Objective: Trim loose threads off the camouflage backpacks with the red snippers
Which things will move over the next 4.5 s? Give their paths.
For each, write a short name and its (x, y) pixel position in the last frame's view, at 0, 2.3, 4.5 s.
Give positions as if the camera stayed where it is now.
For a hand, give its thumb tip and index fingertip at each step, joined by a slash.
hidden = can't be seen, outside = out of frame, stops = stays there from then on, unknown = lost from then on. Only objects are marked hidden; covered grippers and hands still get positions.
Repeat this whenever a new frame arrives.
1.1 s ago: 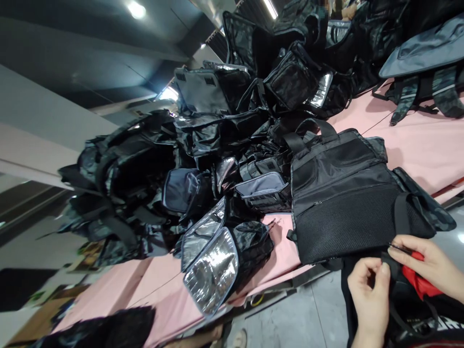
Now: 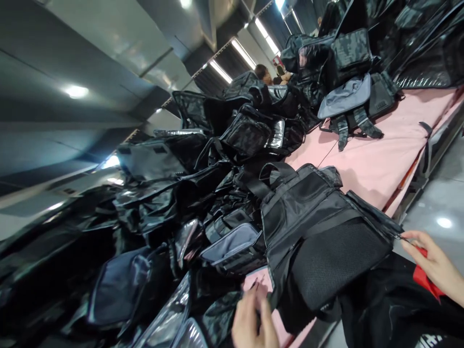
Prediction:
camouflage backpack with black mesh back: (326, 237) (326, 240) (315, 260)
red thread snippers: (422, 253) (405, 239) (410, 259)
left hand: (276, 298)/(269, 286) (293, 293)/(289, 278) (362, 288)/(364, 284)
right hand: (405, 242)/(401, 238) (396, 232)/(388, 226) (402, 265)/(396, 248)

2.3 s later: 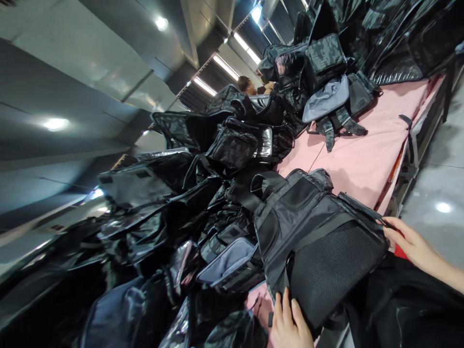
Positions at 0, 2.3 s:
camouflage backpack with black mesh back: (319, 246) (306, 270)
red thread snippers: (395, 235) (401, 256)
left hand: (292, 305)/(287, 290) (355, 294)/(357, 289)
right hand: (385, 229)/(378, 223) (393, 263)/(387, 246)

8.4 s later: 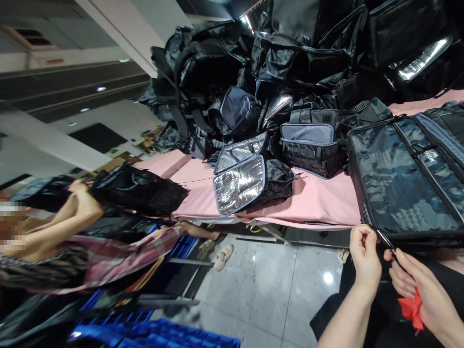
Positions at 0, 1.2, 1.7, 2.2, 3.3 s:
camouflage backpack with black mesh back: (412, 177) (408, 177) (400, 177) (403, 176) (406, 177)
red thread snippers: (400, 263) (413, 274) (412, 272) (410, 270) (398, 260)
right hand: (395, 253)/(388, 259) (408, 264)/(399, 266) (405, 265)/(401, 273) (400, 260)/(400, 269) (391, 248)/(390, 261)

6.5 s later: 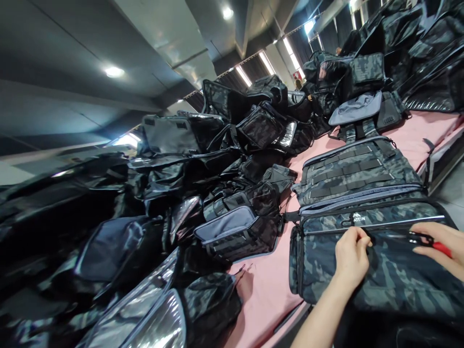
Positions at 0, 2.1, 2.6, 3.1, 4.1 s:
camouflage backpack with black mesh back: (370, 222) (363, 229) (361, 230) (362, 230) (361, 234)
red thread snippers: (431, 243) hidden hidden (420, 281) (381, 251)
left hand: (363, 239)/(368, 246) (349, 244)/(348, 239) (357, 253)/(355, 249) (355, 262)/(361, 268) (360, 264)/(361, 271)

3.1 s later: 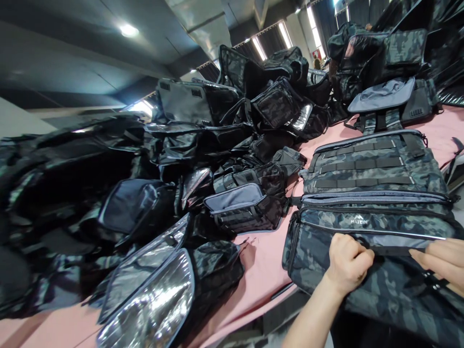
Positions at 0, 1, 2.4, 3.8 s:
red thread snippers: (434, 277) (395, 243) hidden (407, 243)
right hand: (427, 265)/(409, 258) (390, 242)/(386, 248) unknown

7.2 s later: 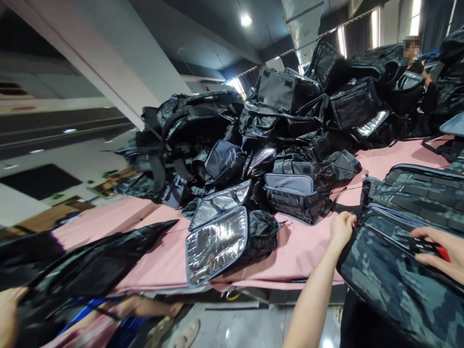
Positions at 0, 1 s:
red thread snippers: (432, 248) (393, 230)
left hand: (352, 218)/(356, 225) (362, 223)/(367, 224)
right hand: (417, 253)/(412, 238) (385, 228)/(384, 224)

